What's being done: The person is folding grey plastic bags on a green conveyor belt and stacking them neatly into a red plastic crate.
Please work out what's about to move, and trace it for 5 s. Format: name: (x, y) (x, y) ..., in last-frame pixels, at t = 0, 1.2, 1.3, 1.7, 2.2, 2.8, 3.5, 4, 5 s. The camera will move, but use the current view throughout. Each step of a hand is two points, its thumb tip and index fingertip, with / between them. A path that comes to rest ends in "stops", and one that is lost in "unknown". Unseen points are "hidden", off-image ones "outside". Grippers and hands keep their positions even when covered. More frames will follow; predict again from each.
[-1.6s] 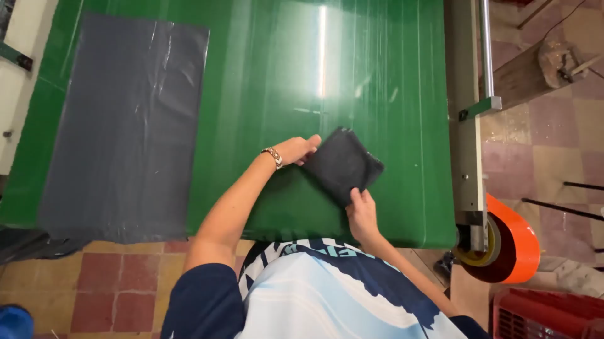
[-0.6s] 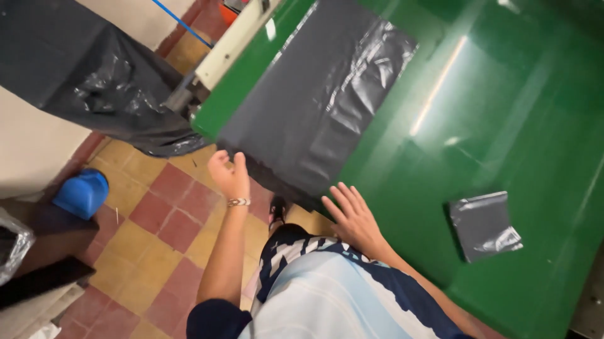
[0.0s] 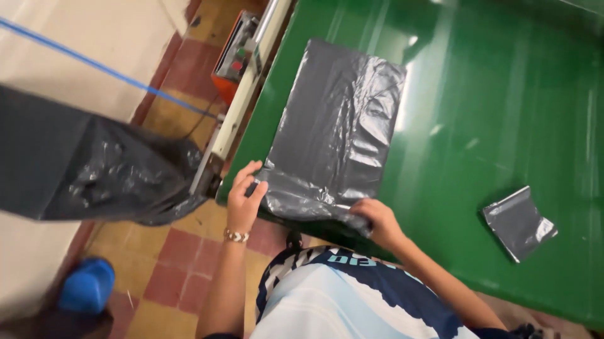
grey plastic bag: (332, 137) (348, 114) (347, 114) (336, 129) (336, 131) (353, 165) (353, 158) (475, 201) (495, 226)
left hand: (265, 182)/(261, 186) (336, 76)/(326, 60) (341, 75)/(334, 81) (278, 73)/(299, 87) (296, 139)/(291, 138) (351, 183)/(341, 178) (352, 144)/(339, 137) (508, 196)/(497, 186) (513, 211)/(515, 201)
right hand: (356, 218)/(348, 212) (389, 81)/(398, 77) (391, 78)/(397, 73) (374, 145)/(372, 141) (372, 161)/(369, 152) (335, 197)/(330, 184) (366, 169)/(361, 167) (508, 218)/(523, 210) (540, 246)/(587, 241)

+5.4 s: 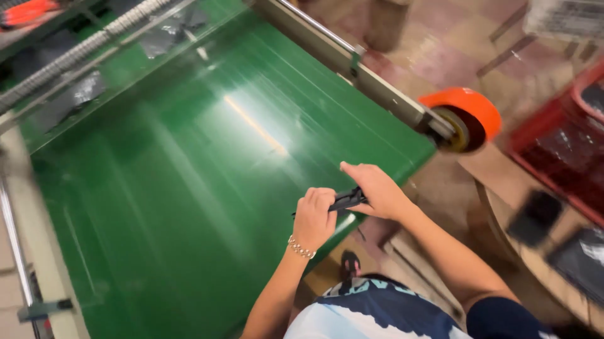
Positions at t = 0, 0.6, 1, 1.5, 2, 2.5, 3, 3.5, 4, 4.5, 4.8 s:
grey plastic bag: (345, 200) (456, 278) (601, 285) outside outside outside outside outside outside hidden hidden
left hand: (332, 205)/(332, 204) (435, 270)/(427, 252) (551, 274)/(548, 272) outside outside outside outside (501, 249)/(496, 244) (481, 253)/(476, 248) (451, 267)/(434, 252) (368, 303)/(346, 285)
right hand: (343, 207)/(341, 164) (484, 279)/(488, 273) outside outside outside outside outside outside outside outside (407, 270)/(400, 252)

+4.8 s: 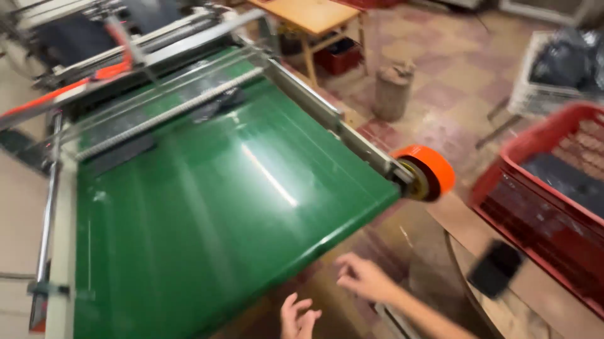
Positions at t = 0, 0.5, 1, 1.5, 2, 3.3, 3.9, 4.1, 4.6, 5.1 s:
grey plastic bag: (217, 102) (217, 102) (217, 102) (273, 168) (272, 168) (266, 153) (267, 162) (266, 165) (265, 162) (258, 164)
left hand: (314, 312)/(298, 295) outside/(247, 334) (307, 237)/(300, 214) (328, 221)/(318, 208) (302, 211)/(300, 210) (325, 223)/(319, 206) (298, 212)/(298, 209) (295, 211)/(293, 206) (311, 213)/(307, 207) (325, 222)/(318, 204)
right hand: (345, 278)/(341, 262) (306, 251)/(308, 239) (320, 220)/(325, 210) (342, 206)/(346, 198) (339, 197)/(339, 190) (327, 187)/(340, 188) (318, 185)/(321, 175) (318, 186)/(322, 175) (322, 174)/(329, 178) (316, 196)/(334, 191)

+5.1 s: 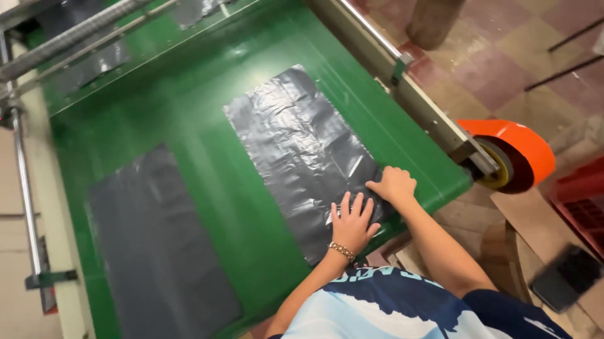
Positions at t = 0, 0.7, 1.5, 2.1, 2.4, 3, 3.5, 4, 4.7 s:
grey plastic bag: (304, 160) (311, 158) (310, 186) (313, 186) (307, 182) (318, 203) (317, 205) (345, 201) (346, 190)
left hand: (380, 226)/(371, 202) (344, 259)/(322, 230) (275, 204)/(266, 197) (262, 184)/(250, 175) (257, 196)/(278, 193) (275, 224)/(255, 220) (325, 227)/(293, 205) (340, 228)/(330, 232) (329, 192)/(313, 190)
right hand: (366, 186)/(388, 180) (375, 195)/(381, 180) (382, 131)/(363, 154) (323, 139)/(320, 124) (314, 136)/(314, 130) (365, 193)/(360, 184) (327, 191)/(329, 159) (349, 243)/(337, 237) (378, 205)/(380, 190)

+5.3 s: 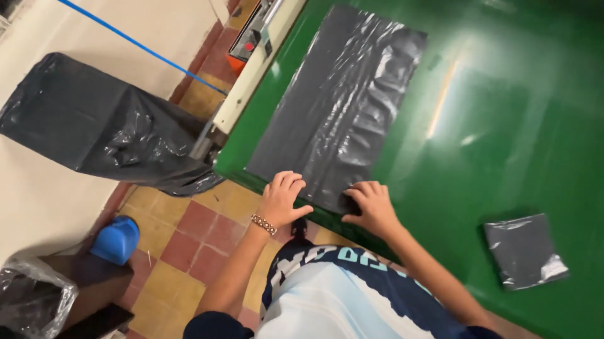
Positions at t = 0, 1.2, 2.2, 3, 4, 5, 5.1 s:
grey plastic bag: (338, 111) (354, 119) (351, 111) (346, 119) (355, 140) (417, 172) (454, 195)
left hand: (312, 209)/(304, 186) (323, 57)/(325, 54) (314, 35)/(333, 67) (349, 99)/(349, 70) (342, 113)/(335, 123) (418, 162)/(412, 156) (458, 182)/(451, 174)
right hand: (344, 221)/(347, 192) (415, 99)/(416, 106) (392, 83)/(398, 77) (343, 104)/(362, 83) (367, 151)/(362, 150) (435, 190)/(452, 189) (478, 216)/(510, 218)

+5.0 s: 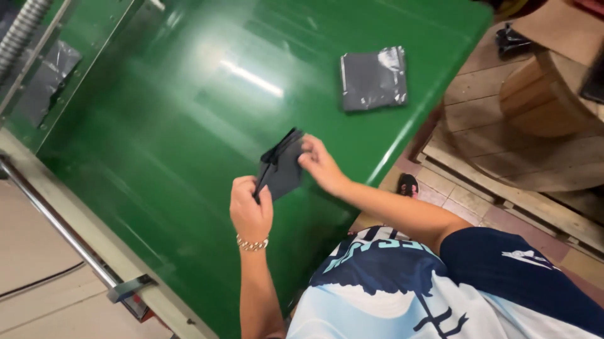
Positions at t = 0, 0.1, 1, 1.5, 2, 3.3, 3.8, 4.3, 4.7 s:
grey plastic bag: (281, 166) (308, 140) (377, 79) (553, 65) outside outside stops
grey plastic bag: hidden hidden hidden hidden outside (327, 56) (360, 12) outside outside
left hand: (262, 183)/(256, 187) (285, 153)/(278, 156) (352, 78)/(342, 75) (497, 72)/(494, 56) (485, 109)/(475, 96) (343, 101)/(334, 95) (395, 117)/(388, 86) (428, 115)/(405, 84) (381, 139)/(370, 130)
right hand: (299, 157)/(301, 139) (325, 129)/(332, 101) (399, 64)/(401, 25) (594, 55)/(581, 69) outside (426, 58)/(435, 50) (419, 23)/(423, 46) (403, 41)/(415, 46) (406, 34)/outside

